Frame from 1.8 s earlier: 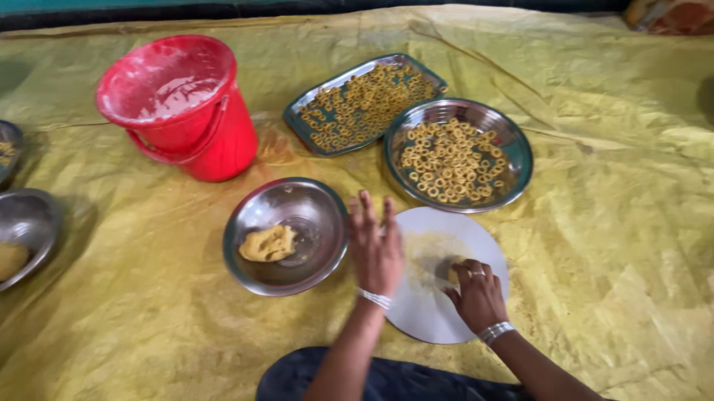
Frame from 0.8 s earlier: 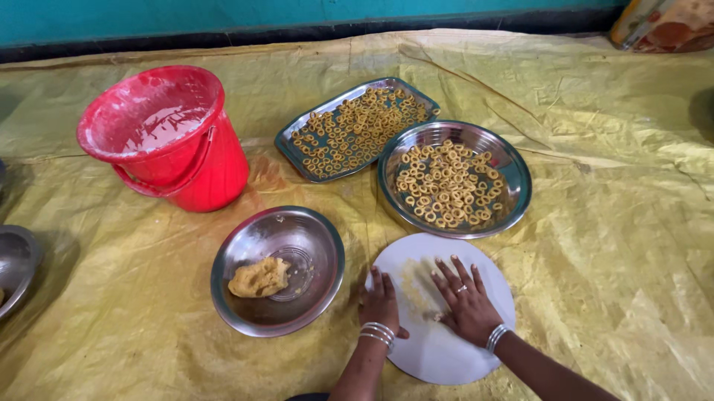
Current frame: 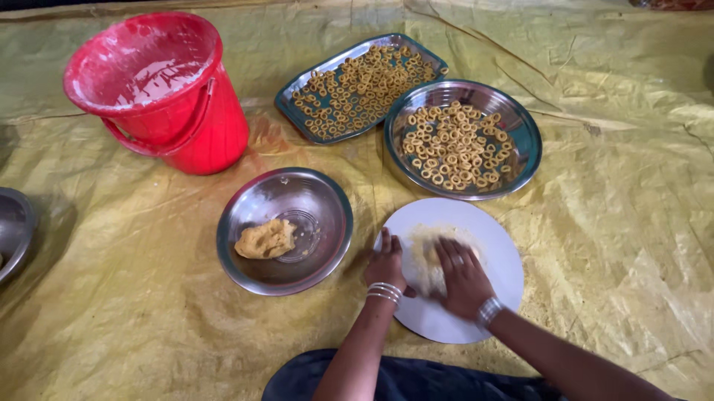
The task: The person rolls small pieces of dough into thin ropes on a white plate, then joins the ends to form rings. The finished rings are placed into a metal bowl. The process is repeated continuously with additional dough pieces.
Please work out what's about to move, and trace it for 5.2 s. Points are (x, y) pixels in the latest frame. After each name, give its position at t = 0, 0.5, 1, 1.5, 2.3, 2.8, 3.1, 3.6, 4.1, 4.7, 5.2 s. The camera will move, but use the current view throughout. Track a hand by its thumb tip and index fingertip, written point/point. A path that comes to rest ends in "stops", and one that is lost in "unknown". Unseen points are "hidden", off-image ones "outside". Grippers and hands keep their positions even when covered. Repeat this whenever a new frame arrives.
thick yellow dough log: hidden hidden (465, 259) (450, 269) (442, 260) (432, 266) (420, 264) (440, 262) (461, 261) (416, 209) (419, 215)
left hand: (414, 299)/(393, 235) (413, 272)/(391, 218) (349, 206)/(293, 195) (318, 219)/(261, 229) (403, 262)/(368, 224) (398, 237)/(376, 205) (372, 211)/(325, 206) (392, 250)/(392, 233) (388, 254)/(391, 233) stops
right hand: (428, 293)/(439, 240) (436, 200)/(460, 168) (436, 309)/(446, 260) (433, 296)/(449, 252) (427, 289)/(443, 243) (423, 295)/(436, 250) (411, 297)/(427, 250) (422, 229)/(450, 190) (416, 306)/(427, 252) (419, 196)/(446, 161) (427, 213)/(448, 176)

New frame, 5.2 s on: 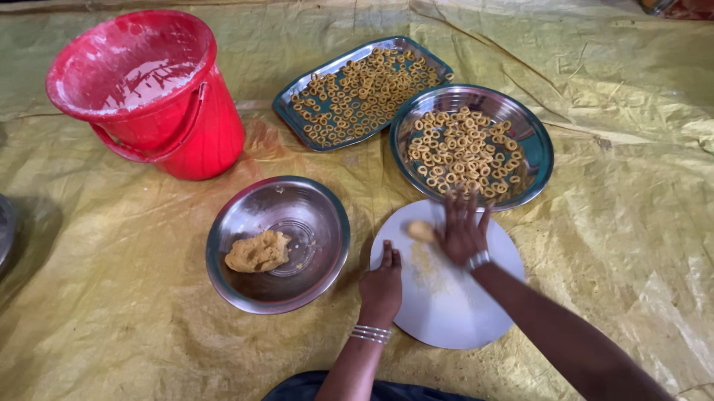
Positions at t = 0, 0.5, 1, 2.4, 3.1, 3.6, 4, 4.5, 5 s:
thick yellow dough log: (423, 232) (412, 246) (420, 217) (430, 211) stops
thin yellow dough rope: hidden hidden hidden hidden hidden (462, 319) (463, 294) (464, 264) (465, 236)
left hand: (387, 274)/(391, 251) (386, 278)/(388, 248) (384, 277)/(387, 252) (386, 278)/(387, 253) (383, 277)/(384, 254) (384, 280)/(386, 254) (387, 284)/(384, 258) (400, 285)/(397, 258) (394, 289)/(392, 256)
right hand: (430, 226)/(452, 189) (422, 262)/(444, 217) (428, 232)/(455, 200) (455, 226)/(455, 220) (442, 292)/(472, 261) (424, 352)/(440, 308) (440, 270)/(473, 237) (465, 246)/(494, 213) (472, 226)/(503, 198)

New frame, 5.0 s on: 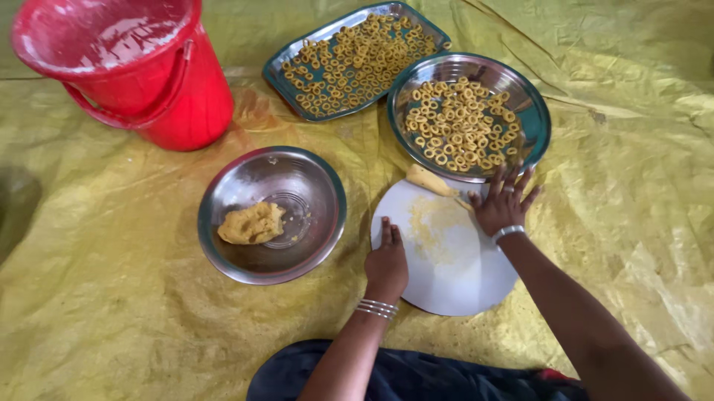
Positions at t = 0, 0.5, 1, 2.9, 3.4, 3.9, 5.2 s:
thin yellow dough rope: (464, 203) (460, 223) (457, 233) (479, 230) (482, 239) (488, 231) (438, 228)
left hand: (392, 254)/(391, 223) (392, 253)/(390, 222) (379, 238)/(362, 248) unknown
right hand: (471, 193)/(504, 164) (456, 222)/(483, 188) (469, 252)/(489, 222) (502, 233)/(493, 229) (425, 247)/(452, 213) (430, 233)/(460, 202) (435, 230)/(435, 225)

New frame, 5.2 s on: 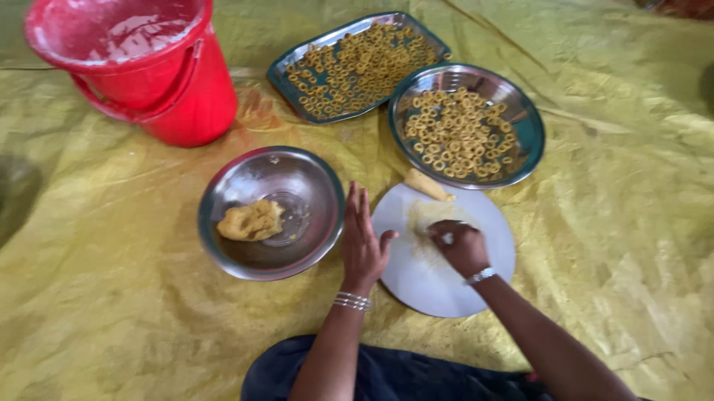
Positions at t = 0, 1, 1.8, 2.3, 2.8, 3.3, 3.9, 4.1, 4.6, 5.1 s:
thin yellow dough rope: (435, 233) (425, 249) (448, 275) (437, 279) (448, 255) (446, 277) (465, 274) (481, 263) (449, 210) (445, 231)
left hand: (399, 230)/(362, 185) (329, 206)/(280, 183) (340, 205)/(300, 180) (342, 203)/(304, 176) (345, 202)/(307, 178) (345, 200)/(308, 177) (348, 201)/(310, 177) (349, 203)/(312, 177) (351, 204)/(312, 179) (354, 208)/(315, 182)
right hand: (432, 235)/(433, 230) (428, 256)/(434, 236) (413, 304)/(419, 259) (409, 302)/(419, 258) (463, 262)/(460, 243) (381, 249)/(408, 206) (409, 228)/(448, 201) (425, 209)/(469, 188) (439, 203)/(486, 184) (452, 200)/(494, 183)

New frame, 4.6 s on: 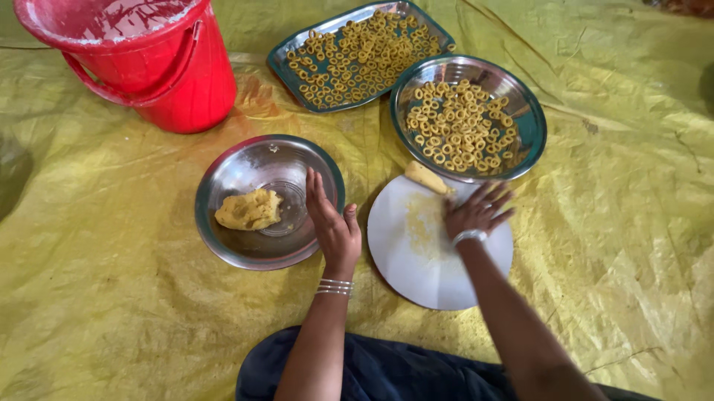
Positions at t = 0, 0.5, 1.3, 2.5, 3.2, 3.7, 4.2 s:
thin yellow dough rope: (448, 205) (444, 226) (439, 220) (434, 228) (429, 224) (434, 230) (436, 243)
left hand: (353, 197)/(314, 172) (356, 201)/(316, 174) (359, 199)/(321, 172) (376, 203)/(364, 189) (381, 209)/(378, 195) (379, 205)/(375, 185) (353, 196)/(298, 182)
right hand: (438, 198)/(486, 179) (451, 195)/(494, 179) (436, 223)/(437, 213) (432, 256)/(446, 229) (408, 252)/(436, 220) (407, 259)/(433, 224) (400, 276)/(425, 237)

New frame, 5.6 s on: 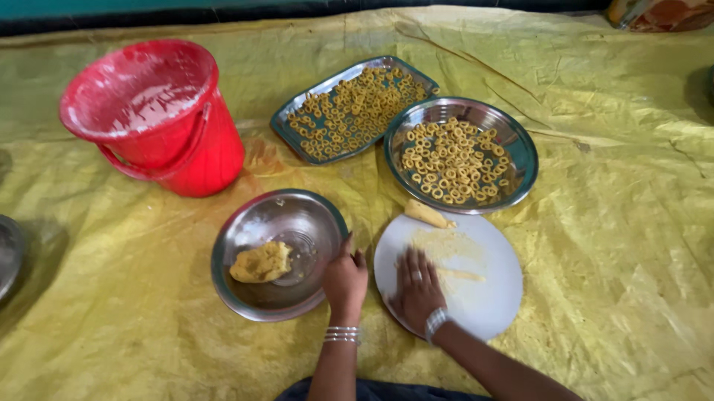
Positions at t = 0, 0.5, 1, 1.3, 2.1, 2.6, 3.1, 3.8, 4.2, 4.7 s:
thin yellow dough rope: (448, 272) (442, 276) (442, 288) (428, 286) (430, 275) (425, 284) (430, 258) (426, 286) (424, 275) (422, 272)
right hand: (385, 298)/(405, 257) (385, 308)/(401, 262) (392, 326)/(400, 278) (426, 266)/(455, 227) (437, 270)/(466, 234) (429, 275)/(457, 238) (442, 263)/(463, 225) (453, 271)/(464, 239) (434, 252)/(462, 218) (431, 261)/(457, 222)

